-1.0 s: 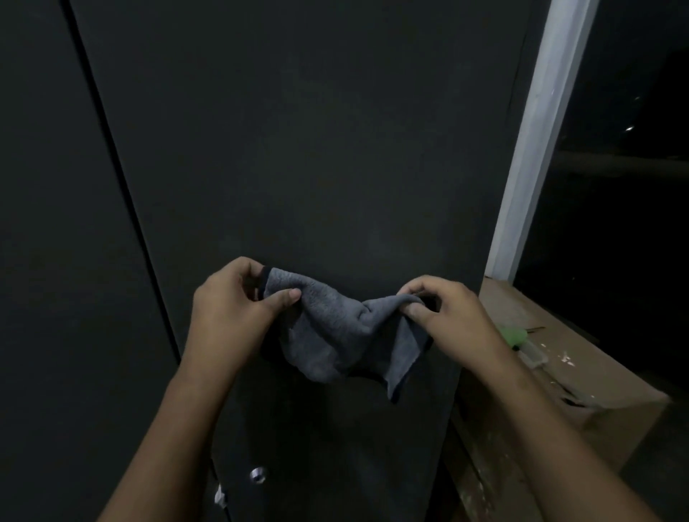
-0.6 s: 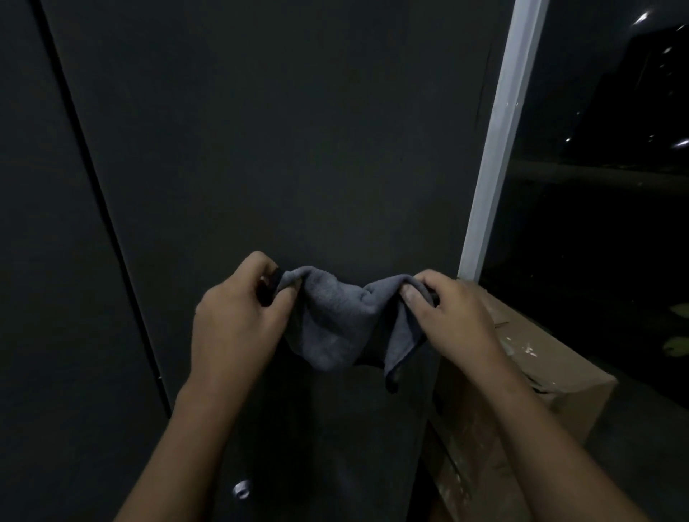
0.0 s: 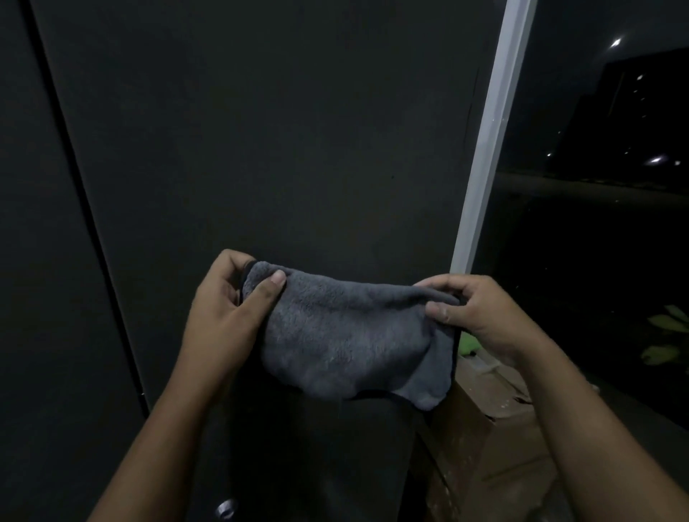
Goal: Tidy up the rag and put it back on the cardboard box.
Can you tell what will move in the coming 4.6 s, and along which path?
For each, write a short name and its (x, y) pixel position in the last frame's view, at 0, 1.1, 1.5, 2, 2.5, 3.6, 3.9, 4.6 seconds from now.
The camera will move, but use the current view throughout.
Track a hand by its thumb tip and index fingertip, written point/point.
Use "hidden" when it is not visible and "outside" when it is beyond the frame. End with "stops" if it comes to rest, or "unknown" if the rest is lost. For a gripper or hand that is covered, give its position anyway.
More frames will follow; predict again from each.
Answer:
gray and green rag: (350, 336) (403, 349) (429, 343) (451, 326) (443, 310) (493, 365) (501, 375) (484, 347)
left hand: (282, 273)/(268, 279) (408, 346)/(399, 298) (408, 335)/(416, 295) (448, 321)/(432, 282) (426, 310)/(417, 275) (497, 375)/(487, 351) (497, 378)/(485, 364) (480, 352)/(471, 339)
right hand: (424, 309)/(413, 292) (443, 305)/(429, 285) (439, 332)/(433, 323) (455, 309)/(458, 294) (468, 293)/(465, 281) (501, 368)/(490, 353) (512, 376)/(504, 363) (498, 352)/(491, 339)

